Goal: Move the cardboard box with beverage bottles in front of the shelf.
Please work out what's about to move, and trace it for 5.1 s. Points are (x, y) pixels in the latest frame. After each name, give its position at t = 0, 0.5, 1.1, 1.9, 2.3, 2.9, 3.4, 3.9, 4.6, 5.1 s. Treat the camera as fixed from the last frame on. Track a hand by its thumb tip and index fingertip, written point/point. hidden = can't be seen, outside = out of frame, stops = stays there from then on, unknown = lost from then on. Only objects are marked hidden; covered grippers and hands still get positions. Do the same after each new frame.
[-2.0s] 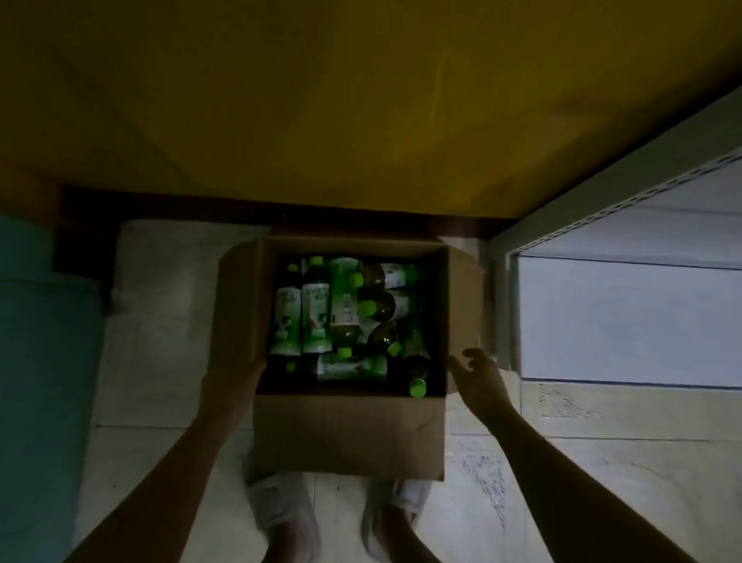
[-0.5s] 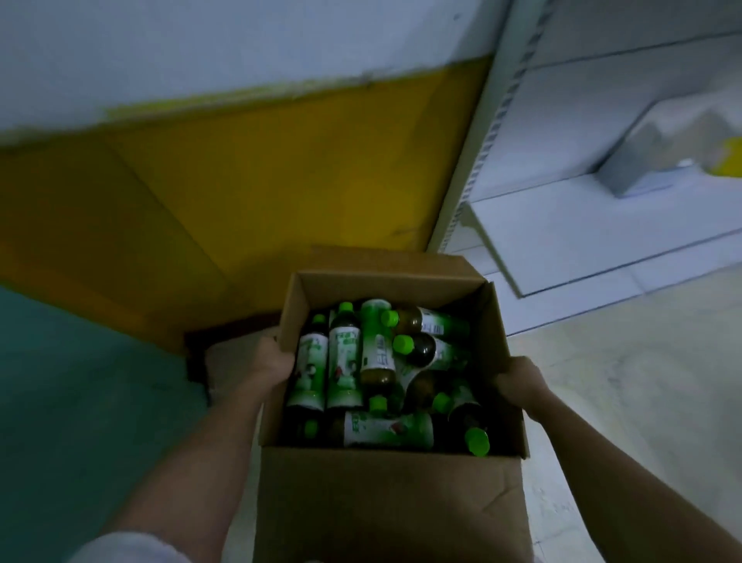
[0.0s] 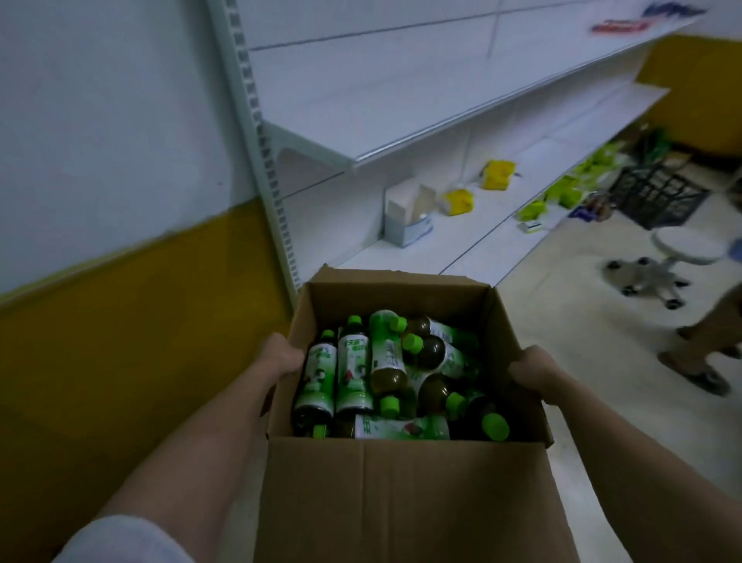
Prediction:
open cardboard box: (406, 389) (596, 288) (651, 204) (702, 173) (707, 164) (687, 159) (661, 155) (640, 168) (619, 206) (604, 234)
left hand: (295, 359)/(290, 363) (476, 259)/(474, 256) (566, 175)/(561, 178) (633, 156)/(634, 153) (645, 150)/(640, 154) (634, 163)/(629, 168) (620, 167)/(617, 170) (614, 184)/(612, 189) (598, 215)/(596, 219) (588, 246)/(585, 248)
right hand: (517, 374)/(516, 377) (722, 285)/(732, 285) outside outside outside (721, 155)/(724, 153) (685, 145)/(685, 148) (653, 156)/(654, 157) (615, 194)/(621, 193) (605, 224)/(607, 225)

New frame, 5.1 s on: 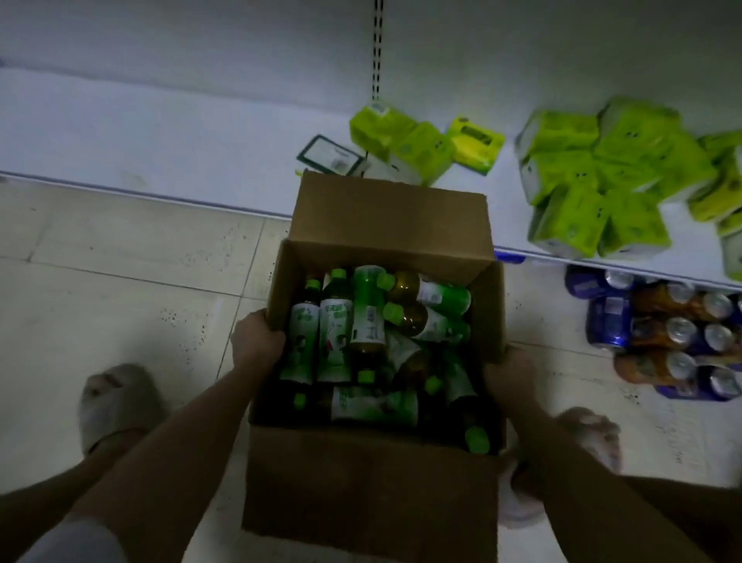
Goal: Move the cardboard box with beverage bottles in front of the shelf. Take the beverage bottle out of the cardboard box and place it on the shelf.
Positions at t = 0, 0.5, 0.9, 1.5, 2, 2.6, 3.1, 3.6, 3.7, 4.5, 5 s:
open cardboard box: (380, 366) (369, 328) stops
green tea bottle: (463, 397) (463, 397) (463, 397) (463, 397) (454, 353) (321, 307) (332, 262) (331, 254) (325, 247) (163, 156) hidden
green tea bottle: (429, 324) (429, 324) (429, 324) (429, 324) (429, 324) (429, 324) (406, 301) (424, 291) (430, 288) (421, 160) hidden
left hand: (276, 330)/(277, 326) (281, 286)/(277, 290) (297, 283)/(292, 287) (360, 312)/(363, 289) (383, 322)/(394, 287) (363, 320)/(344, 270) (365, 282)/(337, 242) (364, 268)/(328, 238) (361, 257)/(329, 229) (243, 48)/(307, 100) unknown
right hand: (486, 362)/(489, 369) (470, 330)/(476, 330) (485, 259)/(478, 254) (433, 361)/(449, 347) (444, 367)/(453, 354) (419, 246)/(408, 262) (397, 316)/(408, 275) (409, 302)/(420, 264) (416, 294)/(436, 259) outside/(399, 41) unknown

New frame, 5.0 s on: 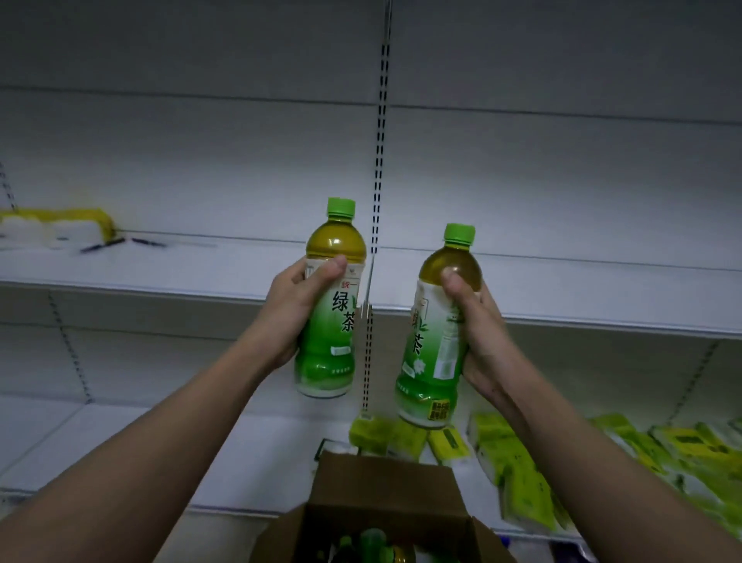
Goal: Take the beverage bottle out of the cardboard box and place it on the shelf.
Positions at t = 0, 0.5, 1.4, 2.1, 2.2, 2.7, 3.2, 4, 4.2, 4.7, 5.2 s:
green tea bottle: (330, 302) (377, 215) (397, 224) (389, 212) (390, 212) (389, 209) (390, 208) (390, 250) stops
green tea bottle: (438, 329) (460, 224) (458, 230) (434, 216) (432, 214) (429, 211) (426, 209) (422, 228) stops
left hand: (346, 267)/(346, 271) (388, 189)/(370, 177) (404, 260)/(383, 232) (390, 242)/(377, 229) (389, 241)/(378, 229) (387, 239)/(373, 231) (384, 238)/(374, 231) (373, 259)/(375, 255) (356, 389)/(363, 386) outside outside
right hand: (435, 280)/(431, 273) (460, 185)/(477, 175) (446, 250)/(475, 237) (431, 233)/(437, 232) (428, 231)/(434, 229) (424, 234)/(437, 229) (431, 243)/(432, 228) (417, 247)/(409, 253) (398, 387)/(391, 385) outside outside

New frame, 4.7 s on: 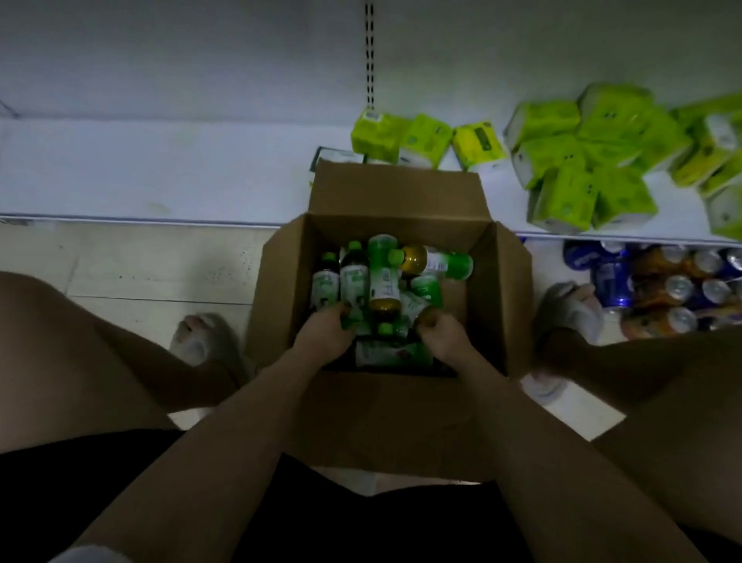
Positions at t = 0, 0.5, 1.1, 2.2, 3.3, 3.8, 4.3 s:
green tea bottle: (384, 281) (384, 281) (386, 284) (362, 276) (359, 242) (369, 121) hidden
green tea bottle: (417, 311) hidden hidden (427, 284) (420, 242) (520, 114) hidden
left hand: (354, 325)/(350, 314) (357, 339)/(350, 333) (363, 314)/(358, 270) (381, 294)/(369, 285) (383, 262)/(358, 237) (389, 156)/(367, 87) unknown
right hand: (414, 326)/(411, 330) (385, 281)/(397, 276) (378, 285)/(382, 287) (426, 288)/(450, 289) (419, 227)/(437, 222) (558, 20)/(542, 33) unknown

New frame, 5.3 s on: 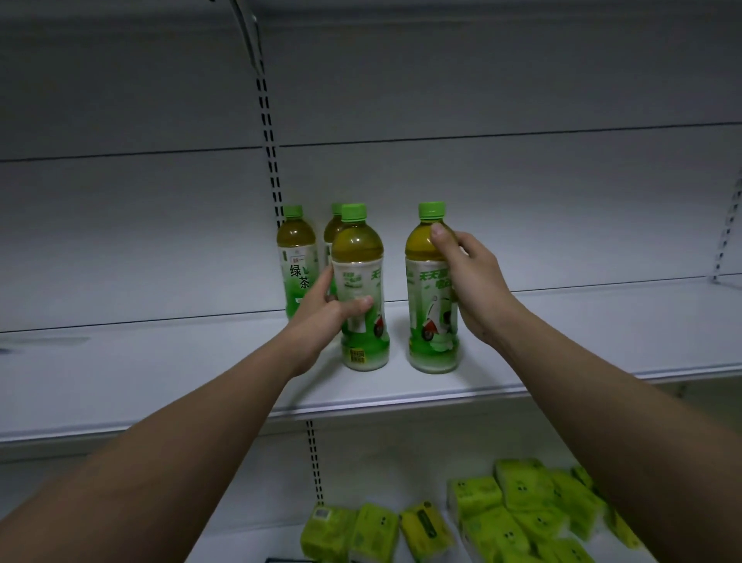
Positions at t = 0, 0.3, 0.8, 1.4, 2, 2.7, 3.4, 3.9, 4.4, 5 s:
green tea bottle: (361, 290) (365, 288) (375, 272) (382, 258) (382, 258) (380, 268) stops
green tea bottle: (432, 290) (433, 287) (421, 272) (419, 258) stops
left hand: (372, 305)/(354, 265) (383, 342)/(361, 285) (387, 323)/(365, 304) (387, 301)/(371, 295) (388, 302)/(369, 289) (331, 343)/(318, 329) outside outside outside outside
right hand: (435, 223)/(431, 229) (416, 319)/(423, 292) (407, 297)/(426, 286) (406, 282)/(424, 275) (410, 290)/(428, 273) (369, 328)/(373, 331) outside outside outside outside

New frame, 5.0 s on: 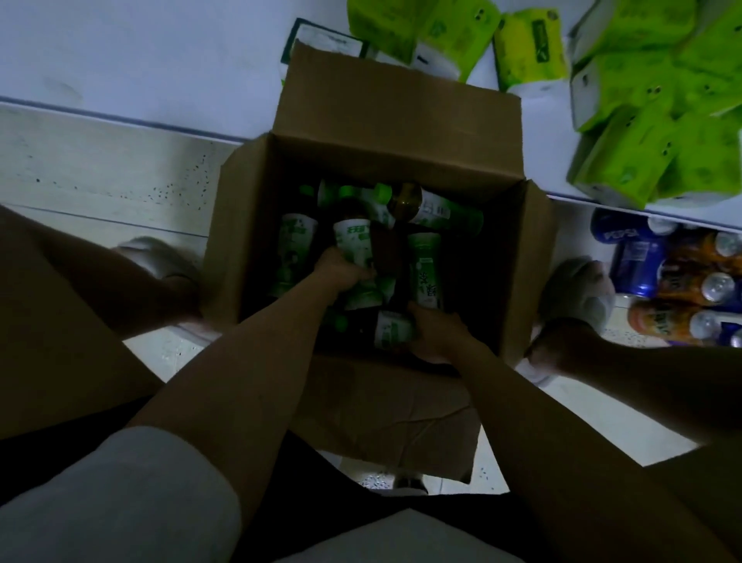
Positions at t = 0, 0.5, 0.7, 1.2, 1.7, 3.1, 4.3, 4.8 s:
green tea bottle: (355, 250) (356, 240) (381, 264) (589, 322) hidden hidden hidden hidden
green tea bottle: (394, 331) (430, 315) (486, 289) outside hidden hidden hidden hidden
left hand: (377, 269)/(359, 253) (374, 261)/(355, 235) (398, 268)/(367, 220) (524, 141)/(553, 150) unknown
right hand: (397, 344)/(403, 309) (429, 350)/(435, 310) (469, 317)/(479, 276) outside/(643, 158) unknown

